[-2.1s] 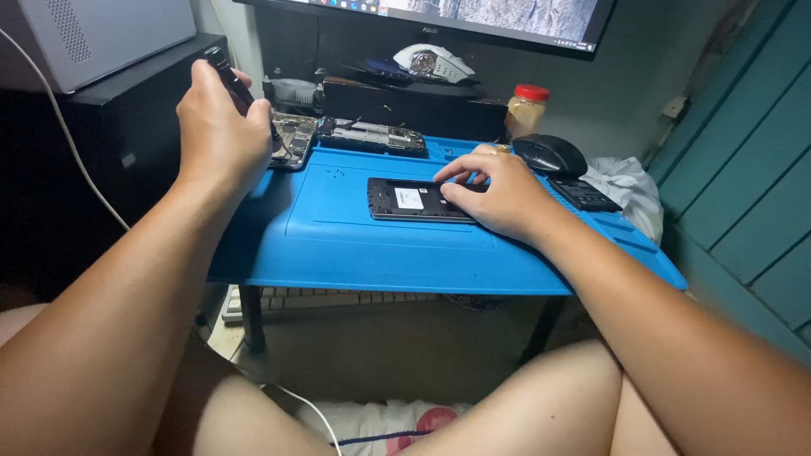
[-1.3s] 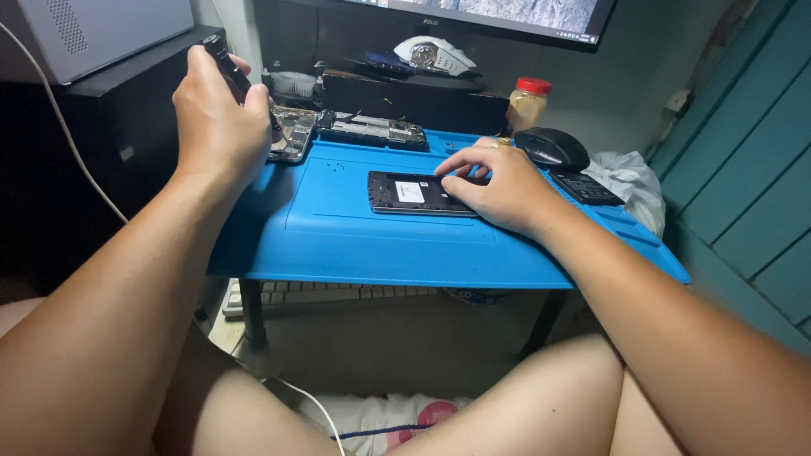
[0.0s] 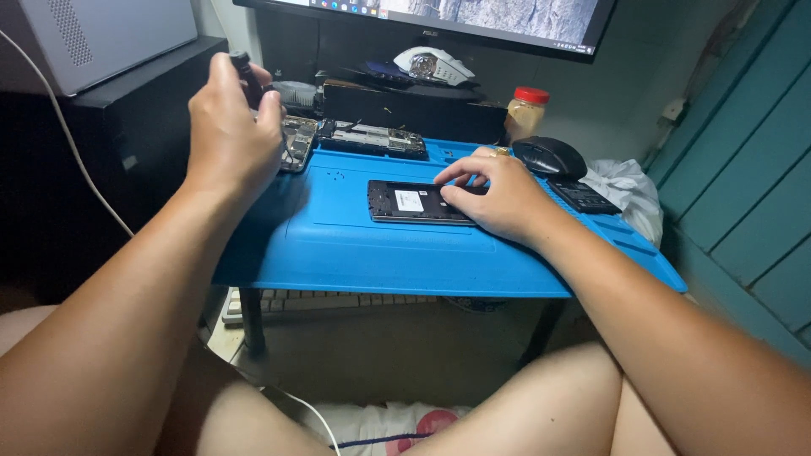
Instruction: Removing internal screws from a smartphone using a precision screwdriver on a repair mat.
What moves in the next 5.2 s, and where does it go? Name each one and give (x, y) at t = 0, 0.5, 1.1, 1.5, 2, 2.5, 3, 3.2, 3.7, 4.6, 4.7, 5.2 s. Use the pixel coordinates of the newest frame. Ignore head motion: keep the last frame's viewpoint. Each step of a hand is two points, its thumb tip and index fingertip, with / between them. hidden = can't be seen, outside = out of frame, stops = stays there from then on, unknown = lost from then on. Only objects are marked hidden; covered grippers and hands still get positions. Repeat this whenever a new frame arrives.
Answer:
black precision screwdriver: (257, 99) (260, 98) (259, 98) (257, 92) (355, 113) (362, 122) (374, 125) (370, 123) (377, 120) stops
left hand: (271, 91)/(265, 82) (272, 89)/(271, 83) (270, 87)/(269, 82) (274, 73)/(270, 69) (377, 115)/(352, 55) (385, 131)/(361, 64) (389, 137)/(386, 67) (385, 139)/(374, 65) (389, 141)/(385, 68) (384, 119)/(377, 69) (371, 118)/(384, 67) (388, 127)/(383, 65)

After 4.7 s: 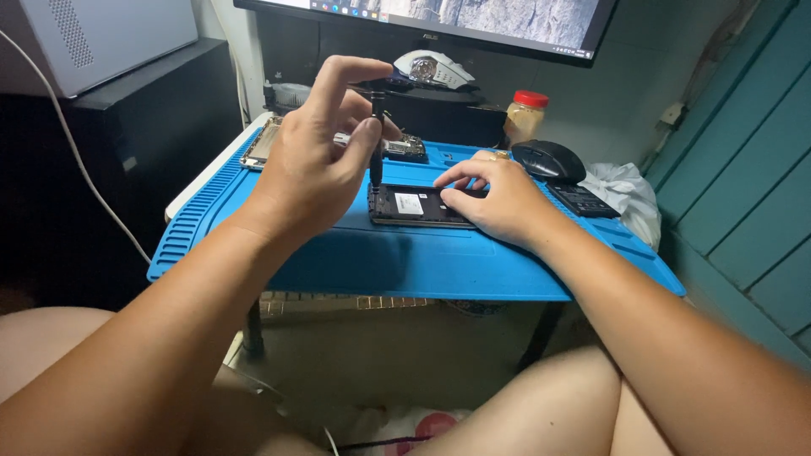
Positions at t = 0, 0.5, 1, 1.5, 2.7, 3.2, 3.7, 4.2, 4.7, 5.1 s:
black precision screwdriver: (378, 119) (376, 122) (379, 121) (375, 121) (359, 117) (330, 109) (316, 105) stops
left hand: (372, 122)/(386, 72) (389, 131)/(385, 70) (386, 135)/(392, 72) (386, 127)/(385, 72) (376, 149)/(353, 57) (351, 121)/(326, 108) (338, 107)/(314, 101) (330, 101)/(313, 95) (328, 98)/(319, 103) (327, 99)/(320, 103)

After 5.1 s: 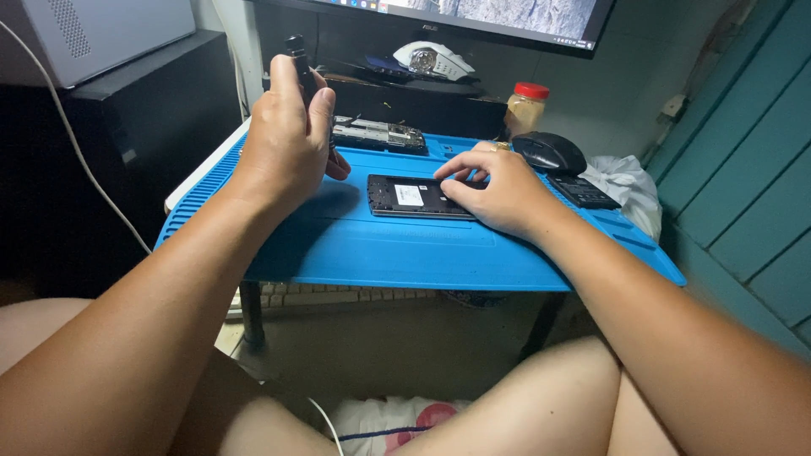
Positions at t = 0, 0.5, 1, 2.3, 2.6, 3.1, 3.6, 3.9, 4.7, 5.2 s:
black precision screwdriver: (310, 95) (312, 96) (335, 103) (365, 140) (354, 123) (334, 95) (428, 138) (434, 163) (389, 142) (308, 93)
black smartphone with white label: (428, 198) (429, 198) (433, 189) (438, 185) (430, 173) (423, 123) (488, 107) (518, 102) (514, 126) (445, 177)
left hand: (328, 90)/(321, 94) (328, 91)/(322, 93) (356, 105)/(344, 105) (388, 133)/(380, 158) (370, 120)/(366, 147) (356, 82)/(350, 118) (449, 142)/(420, 137) (457, 172)/(437, 156) (424, 130)/(390, 147) (306, 59)/(322, 97)
right hand: (444, 184)/(434, 180) (433, 183)/(431, 182) (434, 176)/(451, 165) (442, 162)/(458, 158) (443, 160)/(453, 150) (463, 144)/(486, 123) (514, 105)/(499, 106) (520, 109)/(484, 118) (487, 133)/(486, 117) (436, 208)/(430, 155)

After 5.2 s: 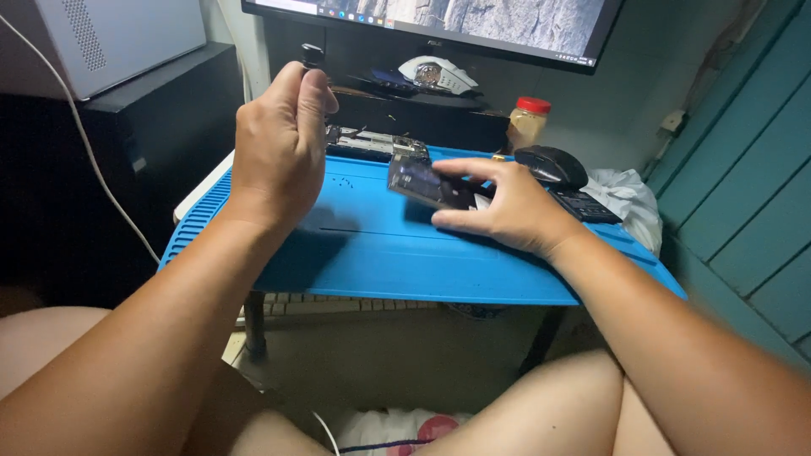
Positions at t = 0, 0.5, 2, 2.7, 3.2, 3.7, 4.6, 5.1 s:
black precision screwdriver: (317, 108) (309, 115) (360, 128) (385, 125) (381, 123) (381, 124) (331, 107) (323, 110)
black smartphone with white label: (449, 190) (442, 202) (436, 215) stops
left hand: (316, 76)/(330, 112) (295, 73)/(317, 101) (374, 141)/(352, 64) (389, 149)/(398, 70) (386, 137)/(388, 66) (386, 138)/(389, 65) (348, 124)/(332, 85) (339, 122)/(318, 93)
right hand: (439, 220)/(433, 168) (433, 228)/(426, 182) (433, 228)/(425, 194) (432, 222)/(425, 194) (440, 209)/(425, 195) (441, 205)/(426, 195) (448, 201)/(428, 196) (447, 198)/(430, 194)

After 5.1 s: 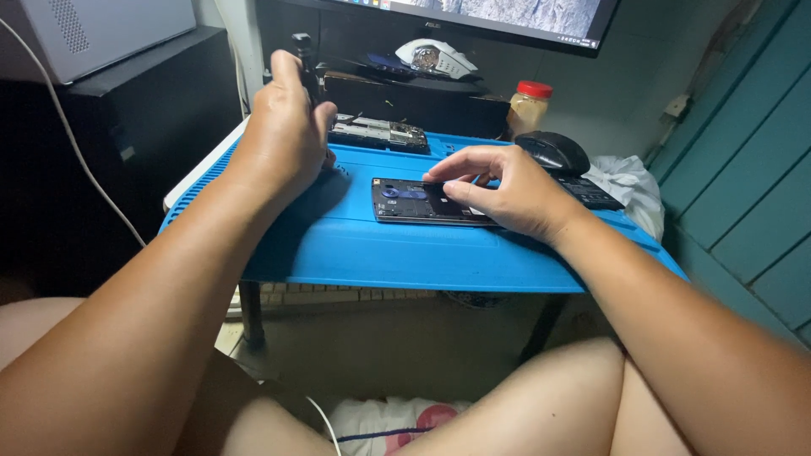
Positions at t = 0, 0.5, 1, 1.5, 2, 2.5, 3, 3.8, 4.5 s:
black precision screwdriver: (317, 94) (336, 97) (363, 114) (379, 114) (389, 112) (385, 112) (385, 113) (365, 106) (319, 96)
left hand: (333, 107)/(311, 76) (359, 109)/(328, 60) (382, 127)/(355, 53) (382, 131)/(380, 49) (384, 126)/(397, 51) (392, 129)/(390, 48) (388, 128)/(392, 49) (375, 128)/(357, 34) (333, 106)/(316, 74)

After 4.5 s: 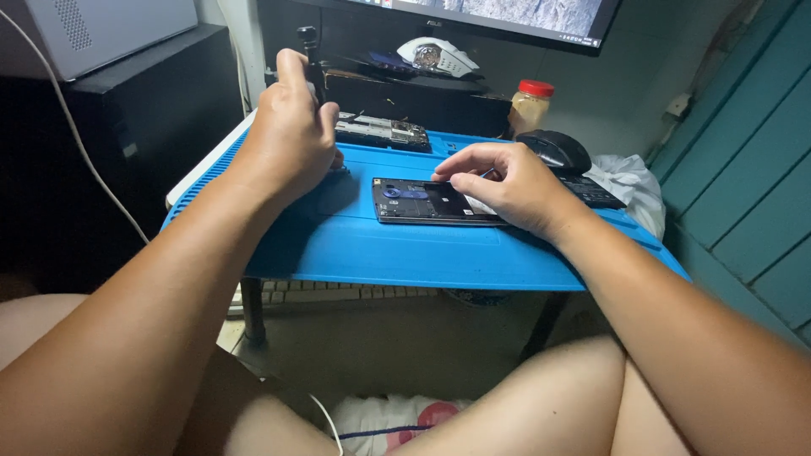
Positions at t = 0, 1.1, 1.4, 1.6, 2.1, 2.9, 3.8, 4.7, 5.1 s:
black precision screwdriver: (321, 94) (405, 113) (427, 115) (424, 115) (421, 116) (418, 115) (324, 98) (379, 111) (409, 126)
left hand: (335, 104)/(318, 72) (410, 141)/(409, 50) (419, 147)/(447, 52) (420, 137)/(438, 51) (421, 143)/(436, 54) (422, 144)/(435, 48) (343, 114)/(317, 84) (397, 127)/(361, 45) (417, 147)/(407, 64)
right hand: (453, 177)/(435, 176) (444, 189)/(429, 189) (446, 188)/(428, 188) (447, 190)/(429, 187) (444, 188)/(427, 186) (445, 189)/(426, 187) (447, 189)/(429, 189) (429, 220)/(424, 183) (429, 219)/(422, 183)

